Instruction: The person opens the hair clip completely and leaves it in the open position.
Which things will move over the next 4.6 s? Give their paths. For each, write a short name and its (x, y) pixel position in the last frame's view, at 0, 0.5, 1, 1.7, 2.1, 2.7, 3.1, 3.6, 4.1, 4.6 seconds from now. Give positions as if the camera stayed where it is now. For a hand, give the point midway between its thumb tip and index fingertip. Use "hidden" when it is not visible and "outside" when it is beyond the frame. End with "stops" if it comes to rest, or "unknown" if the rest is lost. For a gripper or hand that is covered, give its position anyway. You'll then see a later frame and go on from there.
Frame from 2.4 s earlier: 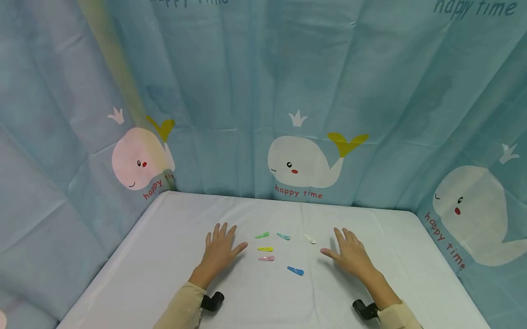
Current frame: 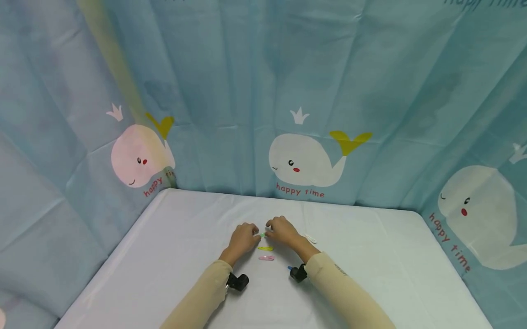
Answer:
green hair clip: (263, 234) (264, 235) (265, 236) (269, 236) (274, 239) (281, 243) (282, 244) (283, 246) (283, 246) (284, 242)
left hand: (253, 237) (253, 238) (254, 240) (260, 240) (266, 241) (273, 244) (274, 245) (275, 247) (275, 247) (275, 241)
right hand: (261, 233) (262, 235) (263, 236) (267, 238) (273, 241) (279, 244) stops

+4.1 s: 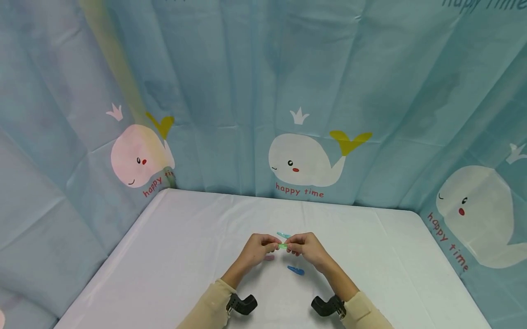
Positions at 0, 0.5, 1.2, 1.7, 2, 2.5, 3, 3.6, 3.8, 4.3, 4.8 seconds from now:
green hair clip: (282, 246) (284, 241) (282, 240) (280, 238) (280, 235) (280, 233) (274, 228) (262, 228) (259, 229) (257, 232) (255, 232)
left hand: (275, 246) (275, 241) (275, 239) (271, 239) (271, 236) (268, 234) (262, 229) (252, 229) (249, 230) (245, 230) (251, 227)
right hand: (281, 247) (281, 244) (280, 242) (280, 240) (281, 235) (280, 233) (274, 228) (262, 229) (259, 231) (257, 232) (264, 226)

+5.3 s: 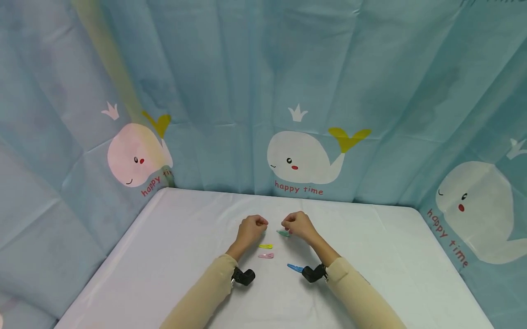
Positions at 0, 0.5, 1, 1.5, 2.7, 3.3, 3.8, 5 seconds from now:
light teal hair clip: (283, 233) (283, 233) (284, 235) (284, 234) (283, 234) (282, 239) (283, 245) (286, 251)
left hand: (262, 228) (272, 232) (273, 234) (273, 236) (273, 235) (274, 240) (273, 247) (277, 251)
right hand: (278, 226) (283, 232) (285, 235) (285, 238) (283, 237) (283, 241) (283, 247) (285, 253)

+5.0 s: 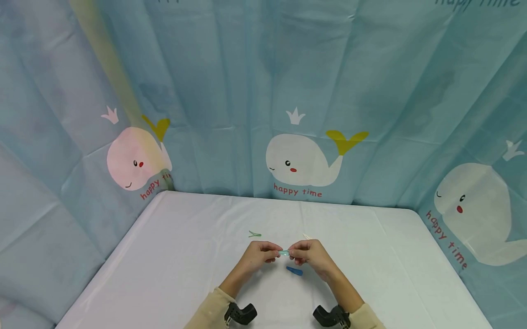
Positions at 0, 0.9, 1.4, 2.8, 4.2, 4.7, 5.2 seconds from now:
light teal hair clip: (284, 253) (284, 252) (284, 252) (285, 252) (270, 230) (273, 229) (277, 230)
left hand: (276, 254) (275, 253) (275, 253) (275, 251) (260, 230) (262, 230) (266, 232)
right hand: (284, 255) (283, 255) (284, 253) (283, 253) (270, 232) (272, 230) (277, 231)

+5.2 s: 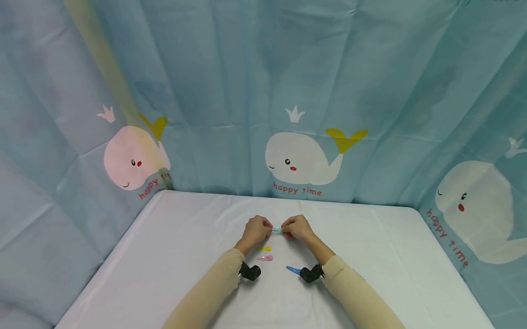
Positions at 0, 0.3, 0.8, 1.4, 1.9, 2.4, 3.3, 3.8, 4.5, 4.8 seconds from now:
left hand: (266, 232) (267, 233) (260, 235) (251, 245) (253, 250) (252, 253) (256, 250) (258, 250) (262, 250) (264, 250)
right hand: (277, 231) (279, 232) (279, 232) (265, 245) (262, 251) (262, 254) (265, 250) (267, 250) (270, 250) (272, 249)

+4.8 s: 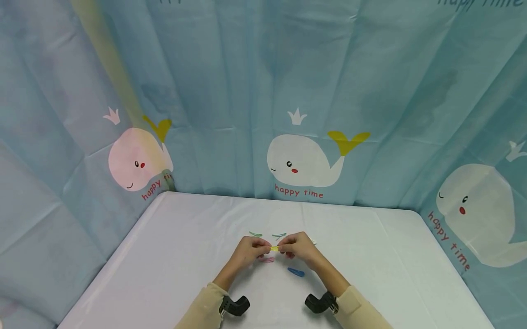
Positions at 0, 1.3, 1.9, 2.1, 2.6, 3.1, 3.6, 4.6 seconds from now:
yellow hair clip: (274, 248) (282, 255) (282, 256) (282, 256) (281, 256) (282, 250) stops
right hand: (273, 250) (282, 256) (282, 257) (281, 259) (281, 258) (281, 252) stops

